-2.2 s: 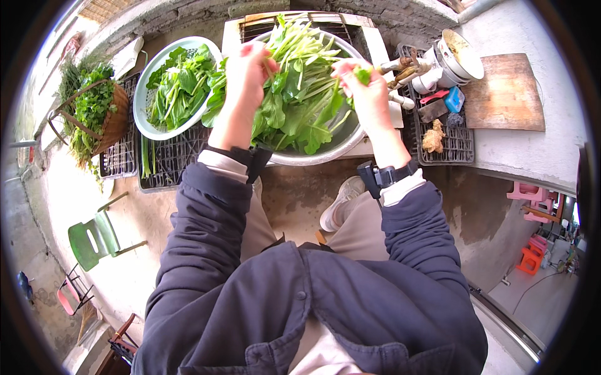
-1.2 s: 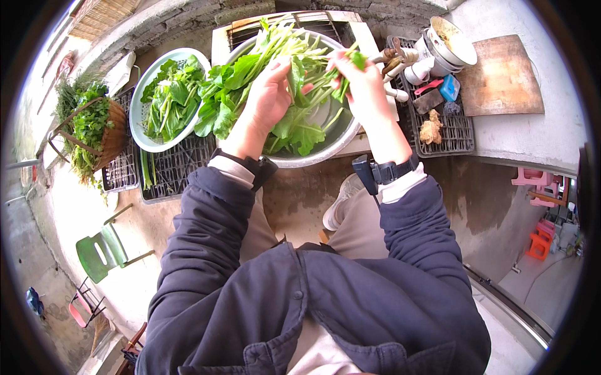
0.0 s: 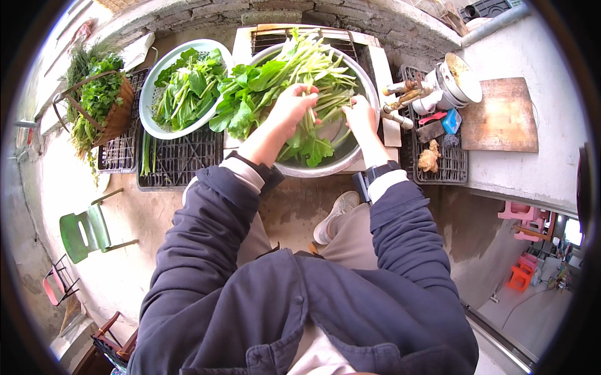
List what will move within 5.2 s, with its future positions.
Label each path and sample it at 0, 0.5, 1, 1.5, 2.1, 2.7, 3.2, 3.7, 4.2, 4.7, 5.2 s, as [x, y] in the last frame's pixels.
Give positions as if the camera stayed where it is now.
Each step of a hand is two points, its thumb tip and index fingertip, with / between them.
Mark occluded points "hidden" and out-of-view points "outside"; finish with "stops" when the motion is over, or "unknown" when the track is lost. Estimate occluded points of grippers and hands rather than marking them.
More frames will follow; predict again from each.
leafy green stalk: [308, 114] [306, 107] [169, 83] hidden hidden hidden hidden hidden hidden hidden hidden
leafy green stalk: hidden hidden hidden [320, 141] [332, 116] [346, 108] [321, 98] [340, 99] [341, 96] [302, 89] [328, 96]
left hand: [316, 97]/[316, 92] [309, 78]/[312, 82] [168, 80]/[163, 67] [323, 150]/[315, 145] [337, 117]/[334, 107] [342, 98]/[343, 101] [317, 67]/[320, 68] [330, 94]/[328, 87] [339, 96]/[337, 98] [309, 68]/[311, 70] [339, 96]/[335, 91]
right hand: [345, 107]/[352, 101] [315, 103]/[324, 91] [335, 105]/[336, 98] [337, 133]/[337, 133] [343, 105]/[344, 98] [381, 79]/[374, 74] [321, 98]/[320, 98] [355, 82]/[351, 80] [362, 83]/[359, 79] [422, 85]/[413, 83] [337, 78]/[333, 75]

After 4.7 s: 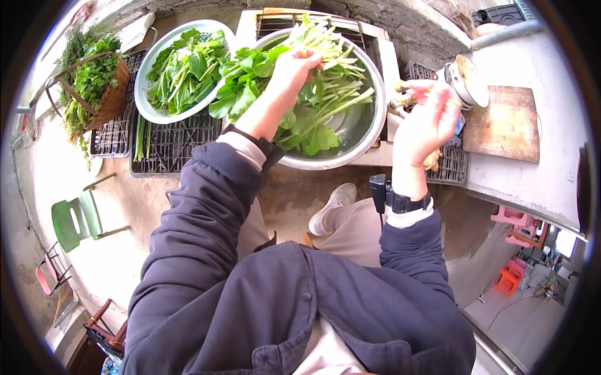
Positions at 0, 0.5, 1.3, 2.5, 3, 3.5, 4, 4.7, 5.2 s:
leafy green stalk: [310, 77] [338, 87] hidden hidden hidden hidden hidden hidden hidden
leafy green stalk: hidden hidden [330, 114] [333, 126] [336, 108] [335, 110] [340, 111] [352, 102] [349, 111]
left hand: [319, 56]/[322, 59] [350, 88]/[346, 82] [317, 98]/[311, 96] [333, 131]/[314, 143] [330, 125]/[315, 119] [310, 134]/[307, 130] [320, 129]/[315, 118] [354, 99]/[347, 79] [366, 101]/[365, 110]
right hand: [440, 87]/[431, 84] [348, 69]/[343, 65] [344, 92]/[344, 95] [341, 108]/[347, 101] [375, 68]/[387, 56] [356, 73]/[358, 71] [378, 70]/[384, 66] [382, 73]/[381, 69] [362, 88]/[361, 88]

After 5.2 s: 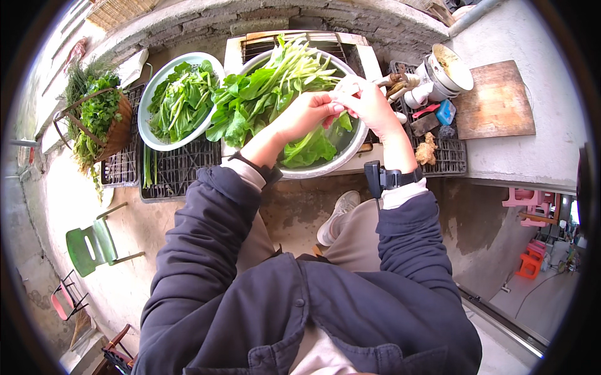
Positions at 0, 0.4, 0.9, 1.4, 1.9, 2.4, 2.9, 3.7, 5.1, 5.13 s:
leafy green stalk: [329, 117] [310, 111] [320, 117] [307, 114] [316, 119] [306, 108] [306, 114] [324, 108] hidden hidden
left hand: [342, 105]/[344, 114] [292, 59]/[319, 68] [330, 104]/[327, 115] [300, 68]/[308, 66] [324, 106]/[321, 112] [286, 62]/[294, 65] [288, 65]/[294, 71] [328, 111]/[324, 120] [251, 73]/[246, 71] [271, 87]/[265, 85]
right hand: [337, 93]/[336, 94] [322, 87]/[321, 89] [326, 85]/[330, 88] [314, 87]/[317, 89] [322, 88]/[321, 84] [315, 87]/[313, 87] [298, 103]/[293, 98] [338, 75]/[329, 79] [336, 105]/[335, 105] [334, 107]/[332, 106]

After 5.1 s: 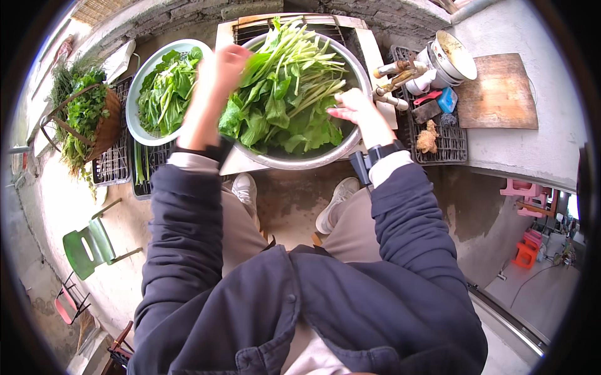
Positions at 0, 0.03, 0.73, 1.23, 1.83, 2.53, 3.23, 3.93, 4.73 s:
leafy green stalk: hidden hidden [321, 112] [317, 129] [328, 105] [325, 106] [304, 102] [307, 93] [327, 101]
left hand: [244, 59]/[239, 56] [266, 73]/[260, 71] [321, 112]/[310, 103] [299, 142]/[300, 147] [325, 111]/[321, 113] [332, 98]/[333, 102] [300, 52]/[308, 49] [292, 54]/[299, 52] [335, 95]/[330, 97]
right hand: [336, 91]/[334, 91] [333, 93]/[331, 91] [337, 94]/[336, 92] [325, 106]/[323, 103] [346, 82]/[343, 79] [326, 89]/[331, 91] [335, 70]/[333, 74] [307, 74]/[301, 68] [345, 62]/[336, 68]

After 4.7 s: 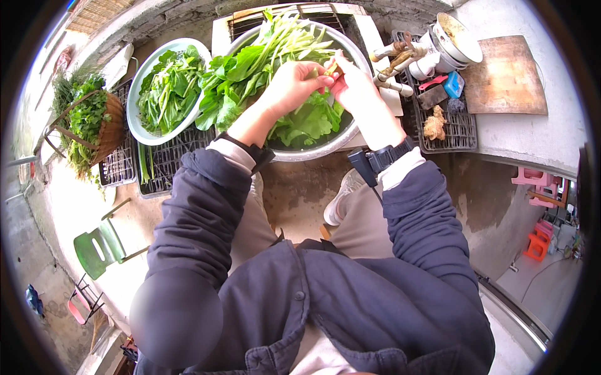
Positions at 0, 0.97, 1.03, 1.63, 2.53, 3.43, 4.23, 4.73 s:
leafy green stalk: [324, 89] [290, 77] [290, 76] hidden hidden hidden hidden hidden
leafy green stalk: hidden hidden hidden [338, 85] [326, 77] [312, 83] [291, 51] [297, 44]
leafy green stalk: hidden hidden hidden hidden hidden hidden [334, 71] [317, 72]
left hand: [331, 82]/[327, 85] [298, 59]/[299, 58] [297, 59]/[298, 57] [313, 57]/[303, 64] [297, 45]/[296, 48] [321, 60]/[312, 58] [312, 55]/[301, 50] [317, 49]/[311, 46]
right hand: [340, 48]/[331, 55] [330, 78]/[334, 86] [328, 79]/[331, 86] [333, 78]/[326, 80] [327, 55]/[323, 50] [317, 86]/[316, 81] [340, 70]/[342, 71] [323, 62]/[327, 55]

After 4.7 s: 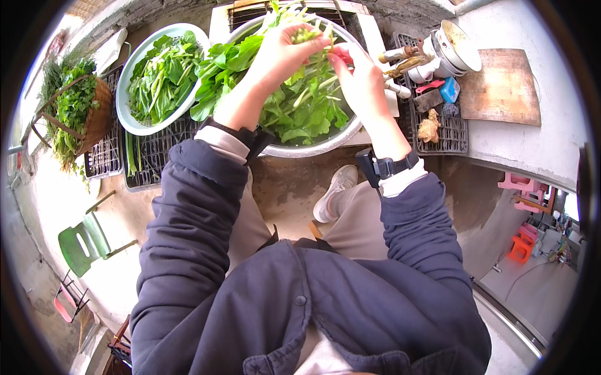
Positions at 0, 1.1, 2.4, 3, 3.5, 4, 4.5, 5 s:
leafy green stalk: [306, 37] [294, 37] [288, 30] [263, 24] [153, 71] hidden hidden hidden
leafy green stalk: [324, 67] [319, 54] [311, 54] [295, 47] [166, 67] hidden hidden hidden
leafy green stalk: hidden hidden [335, 117] [335, 117] [333, 116] [330, 92] [325, 98] [328, 91]
left hand: [327, 44]/[320, 41] [311, 37]/[305, 36] [308, 30]/[300, 35] [278, 18]/[266, 23] [172, 62]/[141, 60] [321, 123]/[312, 123] [324, 108]/[314, 109] [339, 80]/[338, 83]
right hand: [332, 58]/[336, 51] [337, 44]/[332, 40] [315, 76]/[322, 72] [322, 61]/[323, 56] [340, 90]/[346, 86] [324, 88]/[328, 78] [331, 73]/[328, 77] [336, 61]/[337, 62]

